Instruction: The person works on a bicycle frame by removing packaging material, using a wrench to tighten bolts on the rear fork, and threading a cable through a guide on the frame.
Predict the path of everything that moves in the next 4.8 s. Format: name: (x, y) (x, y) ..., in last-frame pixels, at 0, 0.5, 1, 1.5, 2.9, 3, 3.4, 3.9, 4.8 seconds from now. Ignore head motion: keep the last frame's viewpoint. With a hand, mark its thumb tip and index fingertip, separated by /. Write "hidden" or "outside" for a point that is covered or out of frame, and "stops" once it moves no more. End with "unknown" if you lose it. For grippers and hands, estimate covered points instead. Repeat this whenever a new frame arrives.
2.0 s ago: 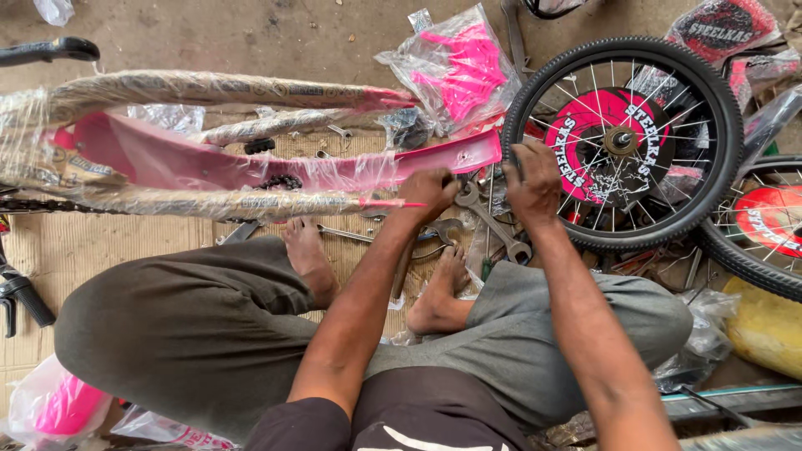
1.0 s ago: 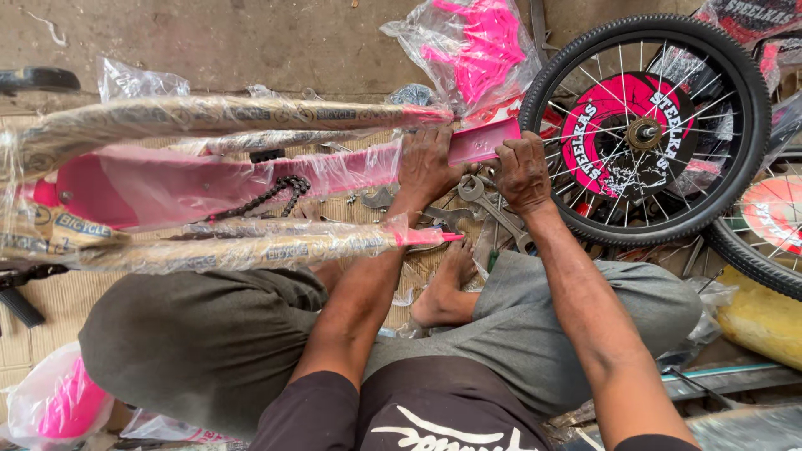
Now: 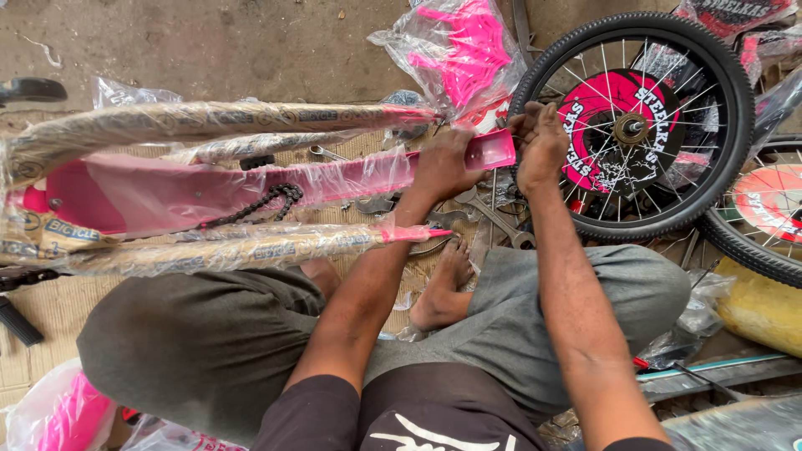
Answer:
plastic-wrapped bicycle frame with pink mudguard: (232, 190) (226, 190) (222, 187) (215, 188) (174, 261) (174, 261) (195, 242) (166, 251) (236, 250)
hammer with wooden handle: (406, 277) (406, 277) (406, 277) (406, 277) (389, 261) (398, 263) (393, 300) (414, 298) (414, 298)
left hand: (485, 164)/(472, 133) (445, 136)/(455, 124) (429, 133)/(438, 116) (397, 125)/(401, 113) (349, 277)/(320, 246) (365, 259)/(320, 243) (371, 233)/(317, 233) (371, 238)/(324, 221) (419, 277)/(401, 244)
right hand: (556, 107)/(529, 106) (515, 165)/(476, 143) (515, 153)/(483, 148) (422, 212)/(424, 206) (383, 197)/(407, 175) (385, 197)/(402, 182) (358, 260)/(358, 237) (418, 194)/(417, 184) (515, 233)/(513, 223)

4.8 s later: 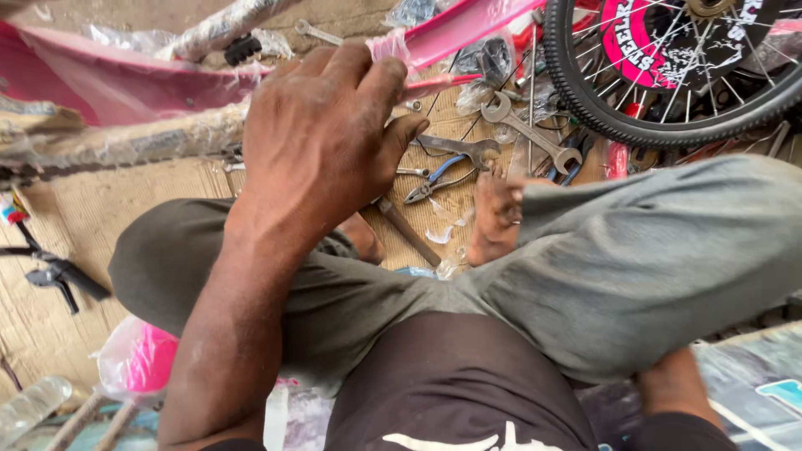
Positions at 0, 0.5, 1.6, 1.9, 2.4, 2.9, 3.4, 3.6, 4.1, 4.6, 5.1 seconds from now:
plastic-wrapped bicycle frame with pink mudguard: (213, 94) (206, 82) (246, 75) (246, 75) (278, 60) (274, 58) (265, 47) (267, 49) (260, 52) (234, 88) (235, 106)
clear plastic mudguard sleeve: (391, 48) (391, 48) (391, 48) (391, 48) (391, 48) (391, 48) (391, 48) (391, 48) (391, 48) (391, 48) (421, 55)
small white fitting: hidden hidden hidden (490, 130) hidden hidden hidden hidden hidden (488, 87) (530, 53)
left hand: (416, 129)/(391, 83) (392, 95)/(385, 61) (487, 187)/(501, 158) (462, 74)/(463, 57) (484, 38)/(472, 21) (485, 35)/(474, 21) (485, 37)/(472, 33) (482, 40)/(469, 37) (473, 35)/(468, 11) (444, 61)/(436, 65) (403, 42)/(390, 31)
right hand: (543, 140)/(541, 129) (498, 157)/(497, 149) (461, 160)/(463, 146) (499, 124)/(498, 112) (508, 46)/(510, 33) (509, 57)/(509, 44) (508, 54)/(500, 39) (512, 55)/(496, 42) (518, 39)/(503, 30) (510, 60)/(496, 69) (427, 86)/(419, 90)

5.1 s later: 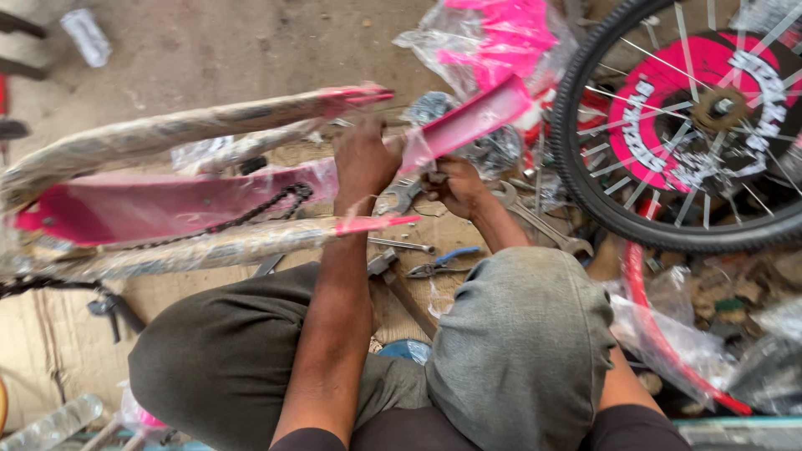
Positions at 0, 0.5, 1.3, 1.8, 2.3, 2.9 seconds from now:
plastic-wrapped bicycle frame with pink mudguard: (238, 195) (263, 173) (264, 177) (272, 173) (274, 169) (268, 167)
clear plastic mudguard sleeve: (411, 150) (524, 99) (517, 118) (522, 114) stops
small white fitting: (535, 139) (586, 107) (621, 125) hidden hidden hidden
left hand: (402, 131)/(391, 120) (484, 124)/(464, 108) (493, 131)/(472, 120) (490, 127)/(474, 120) (486, 121)/(476, 115) (494, 131)/(478, 113)
right hand: (435, 160)/(427, 162) (602, 74)/(597, 82) (629, 100)/(613, 106) (522, 146)/(518, 143) (522, 138)/(516, 132) (516, 137)/(519, 128)

